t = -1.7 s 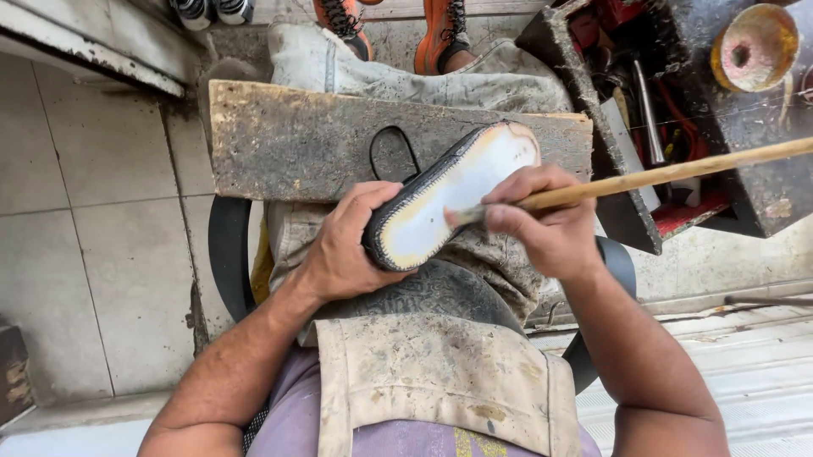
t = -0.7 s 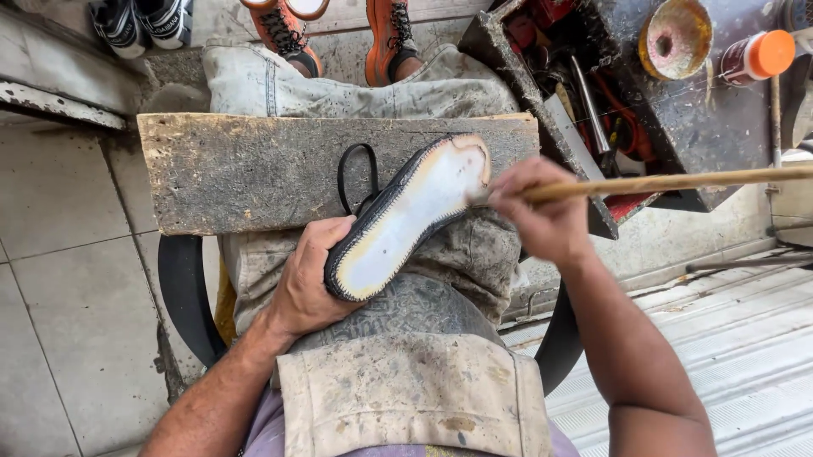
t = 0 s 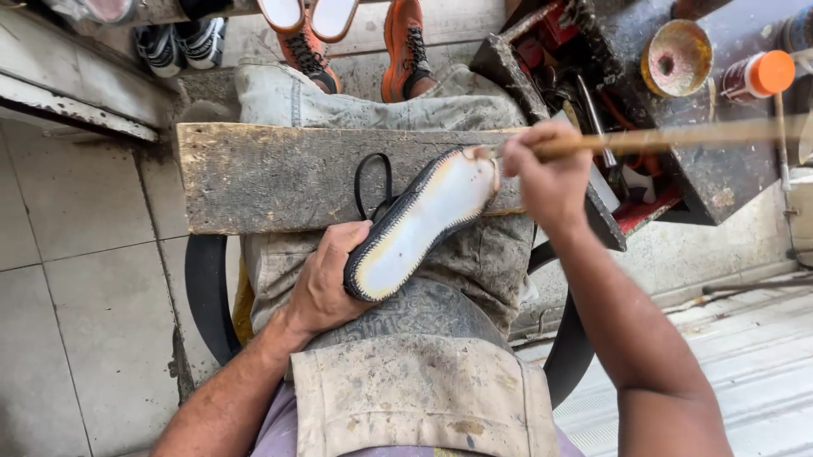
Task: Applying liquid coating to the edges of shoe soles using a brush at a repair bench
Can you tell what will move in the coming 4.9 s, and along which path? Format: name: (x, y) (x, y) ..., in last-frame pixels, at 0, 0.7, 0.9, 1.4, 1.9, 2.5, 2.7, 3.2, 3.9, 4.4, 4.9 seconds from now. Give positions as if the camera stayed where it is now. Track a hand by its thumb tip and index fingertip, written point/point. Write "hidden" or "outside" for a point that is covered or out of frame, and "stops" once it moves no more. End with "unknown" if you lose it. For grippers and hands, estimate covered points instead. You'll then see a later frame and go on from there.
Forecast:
black shoe with white bottom: (422, 222) (428, 220) (426, 225) (451, 218) (448, 218) (366, 68) outside outside outside stops
long wooden-handled brush: (648, 138) (532, 301) (514, 260) (501, 312) (548, 267) (639, 174) (668, 184) (584, 129) (568, 131) (668, 160) (736, 108)
left hand: (390, 284)/(366, 227) (390, 287)/(370, 231) (398, 295)/(373, 234) (421, 263)/(412, 223) (421, 255)/(412, 230) (339, 148)/(290, 80) (445, 30)/outside outside outside (420, 144)/(417, 85) (408, 165)/(380, 128)
right hand: (507, 144)/(525, 142) (412, 282)/(424, 284) (426, 237)/(450, 232) (467, 244)/(490, 241) (498, 204)/(511, 210) (541, 181)/(563, 172) (528, 184)/(547, 184) (532, 169)/(549, 179) (515, 169)/(530, 172) (546, 152)/(560, 160) (673, 179)/(692, 160)

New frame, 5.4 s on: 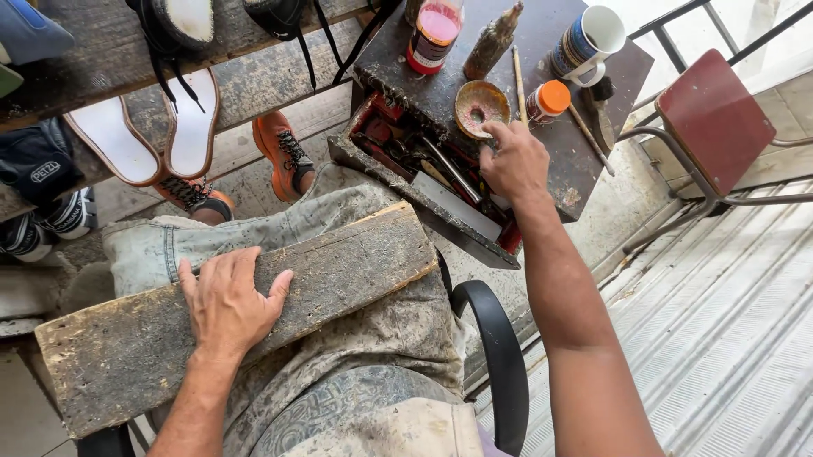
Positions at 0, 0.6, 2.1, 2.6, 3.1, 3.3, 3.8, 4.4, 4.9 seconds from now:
paint-stained yellow funnel-shaped cup: (481, 109) (539, 92) (495, 7) (495, 7) (509, 9) (572, 7) (486, 107) (476, 118) (476, 118)
black-capped bottle of pink liquid: (436, 33) (436, 33) (436, 33) (436, 33) (436, 33) (436, 33) (436, 33) (427, 36) (384, 280)
right hand: (485, 147)/(483, 132) (549, 127)/(544, 128) (558, 11)/outside (554, 19)/(544, 5) (527, 34)/(530, 49) (573, 47)/(569, 52) (484, 142)/(489, 125) outside (390, 310)/(381, 240)

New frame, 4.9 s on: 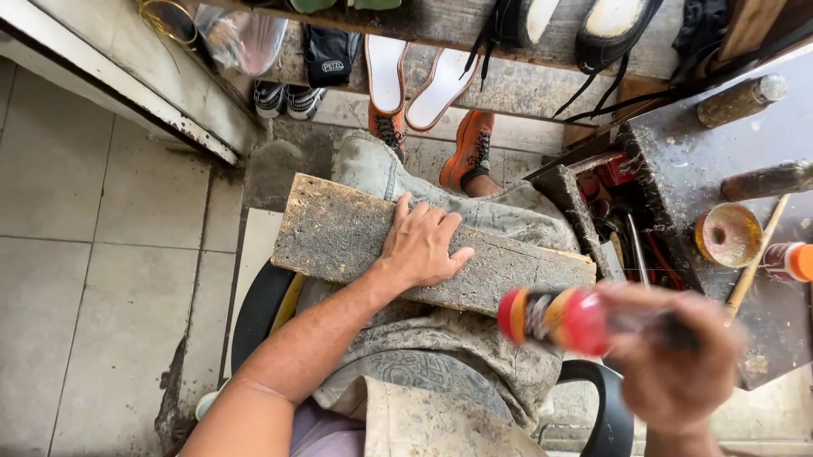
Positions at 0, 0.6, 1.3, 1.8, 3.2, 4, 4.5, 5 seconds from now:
black shoe with white bottom: (615, 28) (615, 28) (615, 28) hidden hidden (649, 14) (703, 2) outside
black shoe with white bottom: (523, 22) (523, 22) (523, 22) hidden hidden outside outside outside
black-capped bottle of pink liquid: (587, 320) (595, 348) (537, 301) (538, 302) (811, 333) (785, 326) stops
left hand: (472, 254)/(451, 227) (469, 254)/(449, 227) (467, 254)/(450, 227) (465, 248)/(455, 216) (460, 181)/(459, 114) (541, 37)/outside (655, 36)/outside (446, 161)/(448, 141)
right hand: (614, 354)/(677, 298) (627, 373)/(663, 338) (536, 311)/(572, 286) (518, 324)/(584, 279) (789, 325)/outside (608, 38)/(666, 15) (657, 38)/(724, 14) (552, 179)/(562, 161)

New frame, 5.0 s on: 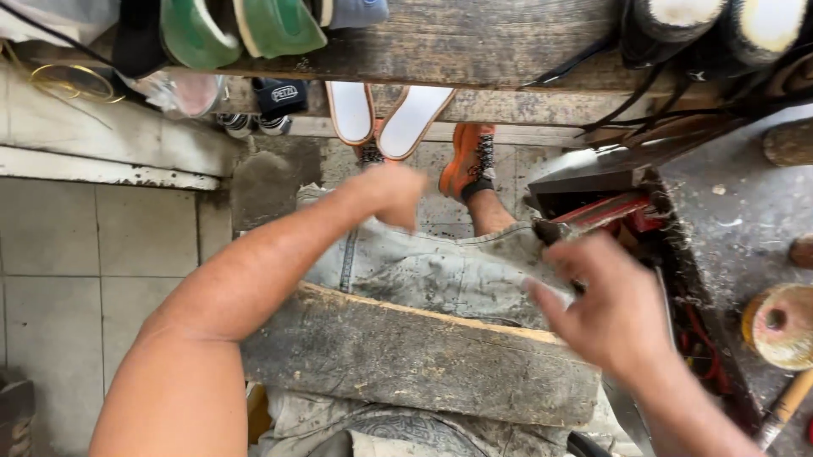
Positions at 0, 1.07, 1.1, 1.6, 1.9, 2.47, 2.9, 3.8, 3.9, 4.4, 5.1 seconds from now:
white sole with brown rim: (351, 112) (353, 121) (353, 127) (394, 99) (447, 0) outside outside hidden hidden hidden hidden
white sole with brown rim: (414, 121) (427, 144) (432, 152) (560, 139) (540, 11) (549, 10) (549, 10) hidden hidden hidden hidden
blue sneaker with peeling black sole: (353, 13) (353, 13) (353, 13) (353, 13) (353, 13) outside (305, 127) (390, 399) (410, 401) (429, 441) (403, 423)
left hand: (413, 234)/(419, 199) (341, 153)/(336, 138) (336, 162)/(333, 145) (338, 222)/(346, 153) (453, 62)/(443, 54) outside (304, 210)/(272, 128) (311, 372)/(364, 385) (325, 371)/(372, 378) outside/(377, 427) (388, 435)/(361, 431)
right hand: (532, 286)/(548, 258) (438, 191)/(452, 171) (445, 204)/(457, 183) (583, 249)/(585, 202) (545, 76)/(551, 66) (498, 359)/(504, 328) (500, 434)/(512, 407) outside outside outside (455, 399)/(468, 369)

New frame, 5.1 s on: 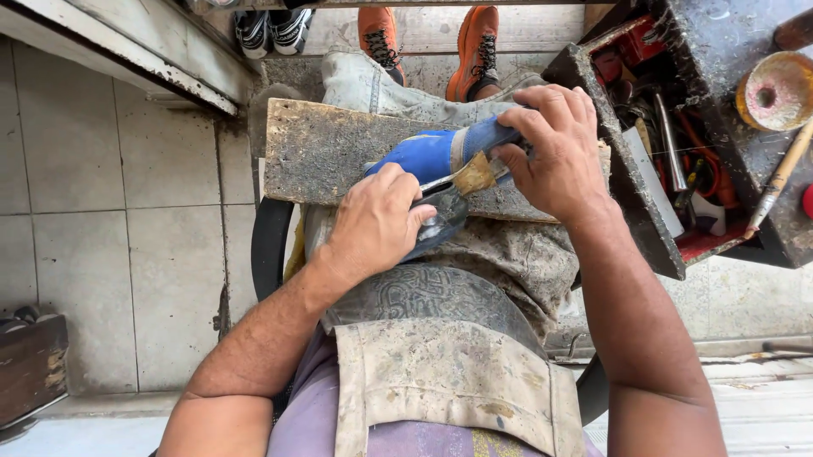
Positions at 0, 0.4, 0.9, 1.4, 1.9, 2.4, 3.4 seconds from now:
blue sneaker with peeling black sole: (451, 159) (441, 170) (456, 176) (456, 182) (447, 120) (421, 89) (407, 98)
left hand: (432, 213)/(409, 204) (427, 232)/(408, 229) (430, 268)/(428, 219) (411, 195)/(407, 139) (447, 150)/(425, 150) (421, 55)/(410, 72) (435, 121)/(393, 60)
right hand: (494, 145)/(504, 119) (500, 137)/(508, 139) (487, 207)/(481, 201) (479, 252)/(474, 208) (445, 248)/(457, 172) (429, 252)/(445, 188) (456, 154)/(460, 178)

